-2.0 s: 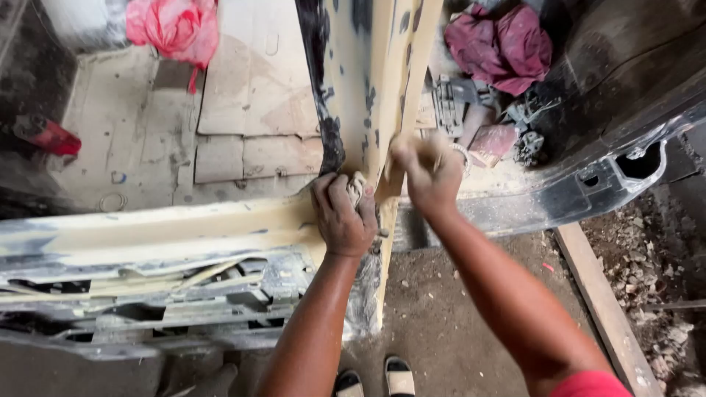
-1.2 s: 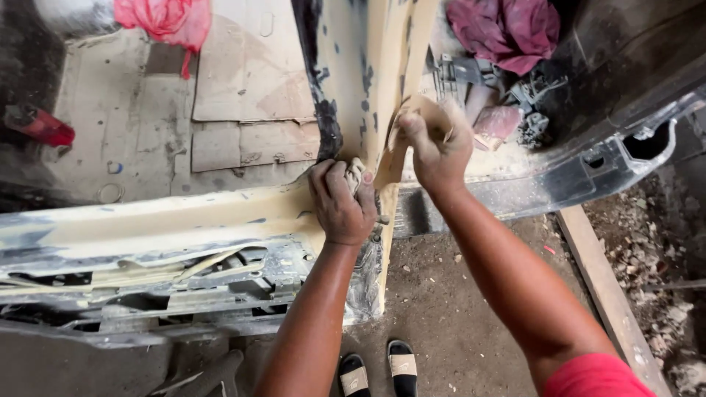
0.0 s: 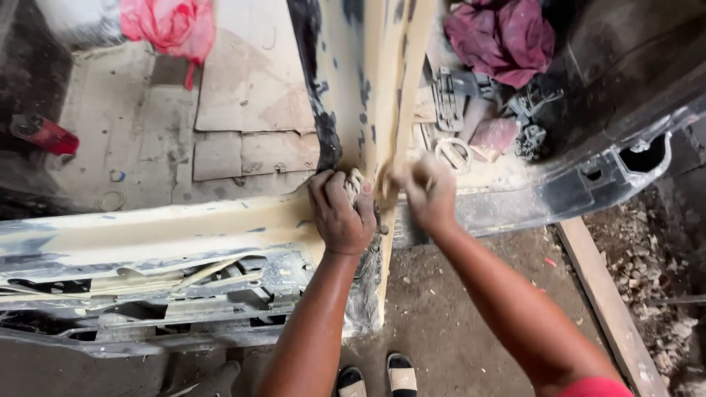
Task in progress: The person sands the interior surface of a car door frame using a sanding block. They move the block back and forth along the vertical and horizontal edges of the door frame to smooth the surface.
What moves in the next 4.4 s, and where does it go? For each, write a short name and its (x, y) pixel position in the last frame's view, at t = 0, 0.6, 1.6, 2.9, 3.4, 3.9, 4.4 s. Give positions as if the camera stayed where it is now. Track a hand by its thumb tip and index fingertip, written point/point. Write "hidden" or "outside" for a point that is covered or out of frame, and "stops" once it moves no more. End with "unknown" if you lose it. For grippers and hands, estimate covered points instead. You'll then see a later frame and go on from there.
folded tan sandpaper: (397, 176) (416, 142) (415, 164) (413, 153) (413, 163) (406, 157) (404, 171)
right hand: (399, 168)/(412, 181) (401, 140)/(412, 145) (408, 163)/(416, 167) (397, 155)/(411, 156) (404, 164)/(410, 160) (392, 164)/(411, 168) (402, 161)/(408, 168)

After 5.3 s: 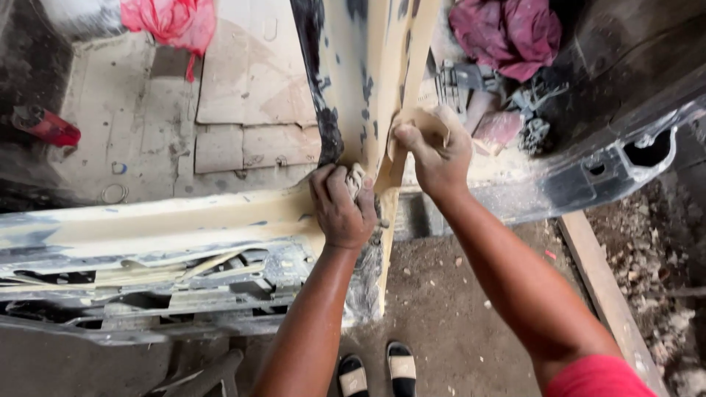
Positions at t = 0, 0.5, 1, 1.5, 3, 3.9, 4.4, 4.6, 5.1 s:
folded tan sandpaper: (417, 121) (404, 169) (408, 144) (409, 153) (434, 215) (413, 181) (403, 151) (403, 159) (416, 153)
crumpled beige rag: (355, 179) (353, 180) (353, 183) (353, 180) (376, 226) (411, 214) (341, 194) (349, 181) (375, 168)
left hand: (367, 179)/(344, 168) (364, 179)/(343, 169) (365, 183)/(342, 173) (362, 186)/(342, 169) (373, 225)/(370, 208) (426, 215)/(411, 190) (350, 203)/(339, 186) (347, 191)/(336, 170) (367, 171)/(358, 153)
right hand: (402, 136)/(410, 142) (399, 164)/(404, 168) (394, 145)/(401, 148) (401, 146)/(408, 156) (437, 220)/(435, 206) (416, 208)/(417, 175) (393, 163)/(403, 162) (397, 170)/(398, 158) (410, 163)/(413, 138)

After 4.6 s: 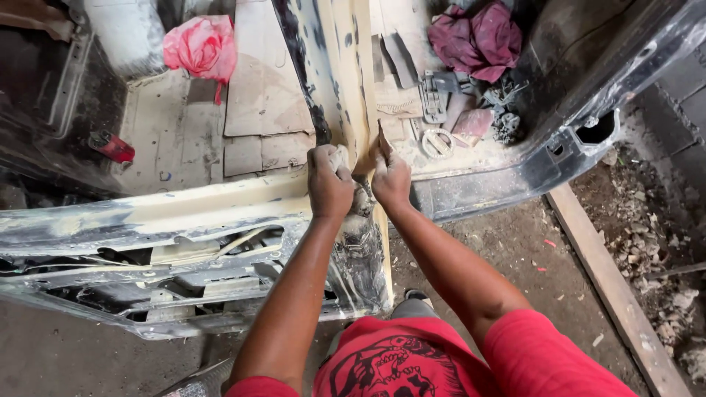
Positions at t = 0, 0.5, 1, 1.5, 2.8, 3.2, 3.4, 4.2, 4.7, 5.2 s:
folded tan sandpaper: (383, 142) (389, 133) (383, 95) (385, 149) (384, 64) (386, 7) (380, 42) (379, 125) (386, 106) (389, 101)
crumpled beige rag: (340, 159) (357, 145) (353, 144) (362, 152) (360, 157) (361, 154) (361, 157) (354, 153) (353, 165) (356, 167)
left hand: (340, 167)/(330, 151) (352, 148)/(343, 134) (354, 142)/(343, 141) (352, 149)/(345, 145) (354, 156)/(347, 145) (355, 152)/(345, 145) (355, 153)/(345, 145) (352, 154)/(343, 147) (352, 164)/(343, 159) (353, 167)/(345, 159)
right hand: (378, 150)/(379, 143) (383, 140)/(386, 122) (375, 112)/(378, 101) (381, 155)/(384, 139) (377, 84)/(371, 90) (380, 49)/(379, 22) (375, 60)/(372, 42) (377, 136)/(382, 110) (380, 128)/(380, 114) (387, 127)/(384, 118)

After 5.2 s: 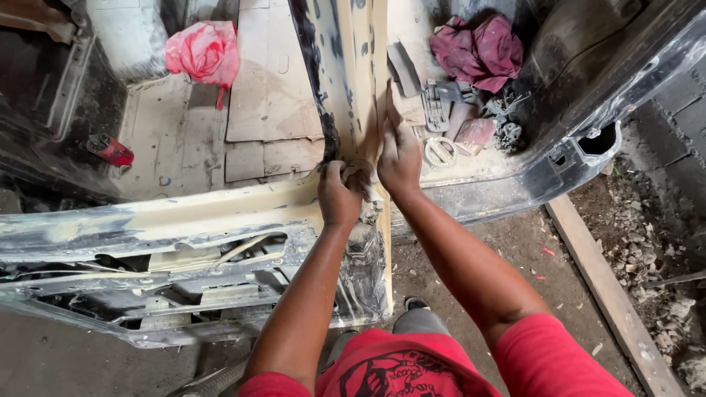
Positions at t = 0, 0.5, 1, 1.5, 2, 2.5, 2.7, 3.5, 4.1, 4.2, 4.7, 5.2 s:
folded tan sandpaper: (392, 108) (392, 165) (393, 151) (392, 119) (387, 118) (385, 130) (398, 131) (390, 152) (390, 141) (388, 129) (389, 144) (390, 153)
crumpled beige rag: (357, 174) (362, 178) (360, 175) (358, 181) (356, 176) (359, 177) (360, 178) (364, 163) (363, 158) (362, 163) (363, 158) (365, 164)
left hand: (355, 174)/(346, 166) (351, 175)/(345, 167) (353, 176)/(344, 168) (353, 176)/(344, 168) (351, 175)/(343, 168) (351, 175)/(342, 169) (352, 177)/(343, 169) (362, 162)/(353, 155) stops
right hand: (389, 134)/(386, 125) (391, 175)/(388, 164) (388, 161)/(384, 156) (388, 146)/(386, 135) (389, 144)/(387, 117) (375, 137)/(405, 107) (385, 131)/(400, 137) (378, 140)/(386, 142) (380, 138)/(392, 147) (381, 125)/(395, 135) (379, 138)/(395, 147) (378, 139)/(393, 150)

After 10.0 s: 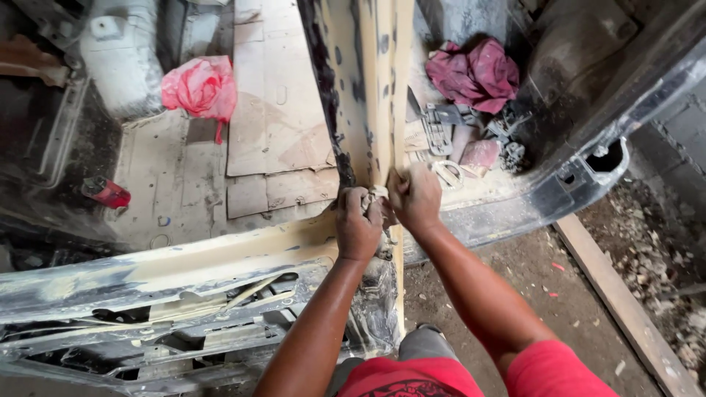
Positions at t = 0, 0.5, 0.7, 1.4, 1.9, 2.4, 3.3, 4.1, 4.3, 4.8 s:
folded tan sandpaper: (399, 180) (394, 163) (397, 179) (397, 182) (397, 145) (399, 120) (397, 132) (398, 150) (398, 201) (400, 163)
right hand: (388, 167)/(400, 176) (388, 156)/(401, 168) (390, 167)/(403, 177) (391, 177)/(403, 182) (388, 141)/(400, 153) (389, 125)/(401, 130) (392, 120)/(399, 127) (392, 142)/(401, 149) (393, 193)/(398, 196) (400, 161)/(405, 164)

